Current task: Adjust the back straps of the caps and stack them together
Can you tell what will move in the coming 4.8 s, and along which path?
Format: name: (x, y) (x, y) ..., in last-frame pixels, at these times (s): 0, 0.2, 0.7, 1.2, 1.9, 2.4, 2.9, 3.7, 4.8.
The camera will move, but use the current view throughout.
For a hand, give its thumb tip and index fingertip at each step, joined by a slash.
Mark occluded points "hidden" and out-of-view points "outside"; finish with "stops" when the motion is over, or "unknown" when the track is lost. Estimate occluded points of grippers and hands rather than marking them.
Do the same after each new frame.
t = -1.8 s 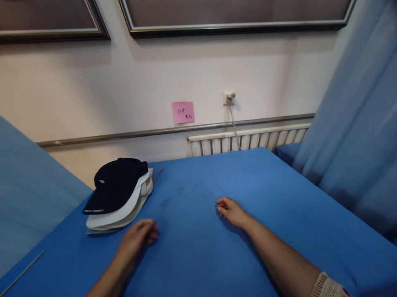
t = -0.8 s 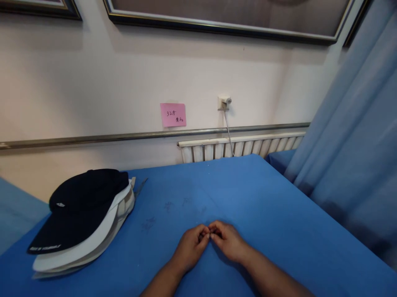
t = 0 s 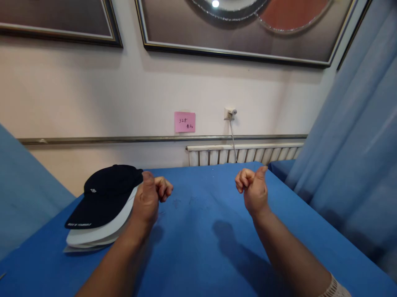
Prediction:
navy baseball cap: (107, 191) (107, 191) (107, 191) (107, 191) (116, 182) (118, 163) (205, 209) (195, 216) (197, 211)
left hand: (146, 172)/(161, 198) (165, 167)/(169, 189) (164, 172)/(169, 193) (172, 180)/(174, 201) (130, 185)/(117, 178) (112, 157)/(112, 155) (180, 197)/(186, 193) (176, 181)/(179, 179) (176, 208)/(175, 201)
right hand: (264, 168)/(246, 188) (244, 160)/(236, 178) (239, 164)/(232, 179) (231, 172)/(227, 187) (215, 222)/(215, 223) (214, 221)/(214, 224) unknown

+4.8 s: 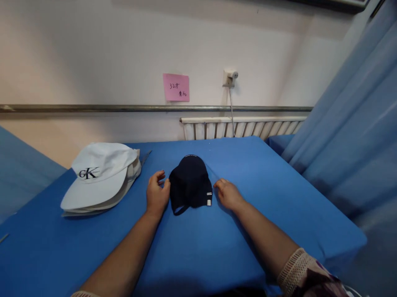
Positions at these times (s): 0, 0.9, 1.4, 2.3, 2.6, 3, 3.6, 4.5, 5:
navy baseball cap: (190, 182) (190, 180) (192, 180) (193, 172) (194, 173) stops
left hand: (168, 180)/(166, 173) (182, 212)/(185, 209) (178, 203)/(177, 203) (202, 190)/(199, 187) (203, 197)/(201, 194) (203, 197)/(202, 200) (202, 199)/(199, 206) (203, 200)/(203, 204) (203, 202)/(205, 205)
right hand: (219, 190)/(213, 190) (209, 195)/(209, 197) (213, 208)/(204, 203) (209, 195)/(210, 188) (213, 192)/(210, 187) (211, 194)/(208, 188) (208, 200)/(204, 196) (207, 202)/(203, 198) (206, 203)/(204, 200)

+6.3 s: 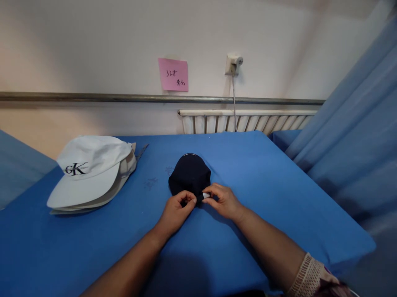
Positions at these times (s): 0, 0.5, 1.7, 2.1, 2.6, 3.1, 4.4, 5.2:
left hand: (197, 199)/(196, 202) (198, 199)/(198, 197) (204, 209)/(204, 193) (192, 195)/(199, 183) (178, 181)/(182, 179) (203, 203)/(206, 198) (194, 194)/(196, 187) (190, 198)/(192, 193)
right hand: (204, 200)/(202, 197) (204, 200)/(202, 197) (208, 193)/(204, 192) (209, 196)/(206, 195) (207, 198)/(204, 199) (207, 193)/(206, 192) (211, 185)/(212, 182) (198, 188)/(197, 189)

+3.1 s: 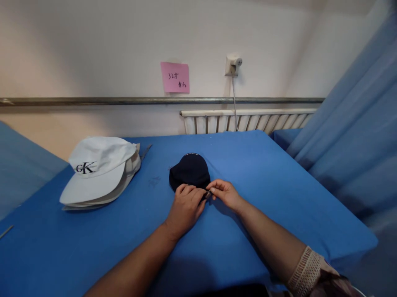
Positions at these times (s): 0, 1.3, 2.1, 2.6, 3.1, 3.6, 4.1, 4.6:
left hand: (204, 199)/(207, 195) (195, 191)/(197, 184) (191, 195)/(193, 190) (189, 191)/(192, 190) (192, 199)/(195, 193) (192, 197)/(196, 193) (191, 195)/(195, 193) (192, 200)/(196, 199)
right hand: (208, 190)/(207, 189) (212, 182)/(213, 179) (200, 185)/(198, 186) (192, 198)/(188, 188) (196, 197)/(192, 195) (200, 192)/(196, 193) (201, 192)/(195, 192) (205, 190)/(198, 189)

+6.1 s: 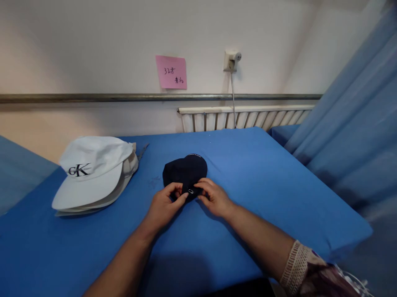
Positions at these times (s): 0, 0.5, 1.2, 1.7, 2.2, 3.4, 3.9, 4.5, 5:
left hand: (186, 194)/(184, 192) (187, 193)/(186, 194) (189, 197)/(187, 200) (189, 199)/(191, 198) (191, 199)/(188, 199) (188, 198)/(193, 196) (190, 201)/(194, 201) (193, 202)/(196, 203) (195, 197)/(192, 197)
right hand: (200, 197)/(193, 188) (196, 207)/(194, 195) (199, 202)/(194, 202) (201, 204)/(199, 205) (203, 201)/(196, 203) (202, 198)/(195, 199) (202, 200)/(195, 201) (200, 200)/(195, 200) (198, 194)/(197, 195)

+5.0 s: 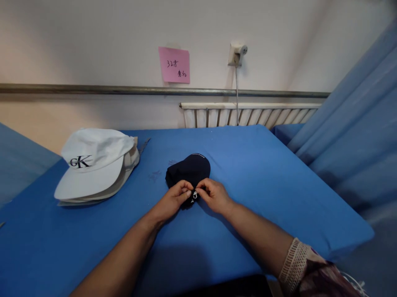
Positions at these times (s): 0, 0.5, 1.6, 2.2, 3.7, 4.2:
left hand: (195, 192)/(192, 192) (193, 188)/(193, 185) (196, 191)/(196, 189) (199, 198)/(200, 188) (197, 191)/(194, 189) (196, 198)/(200, 190)

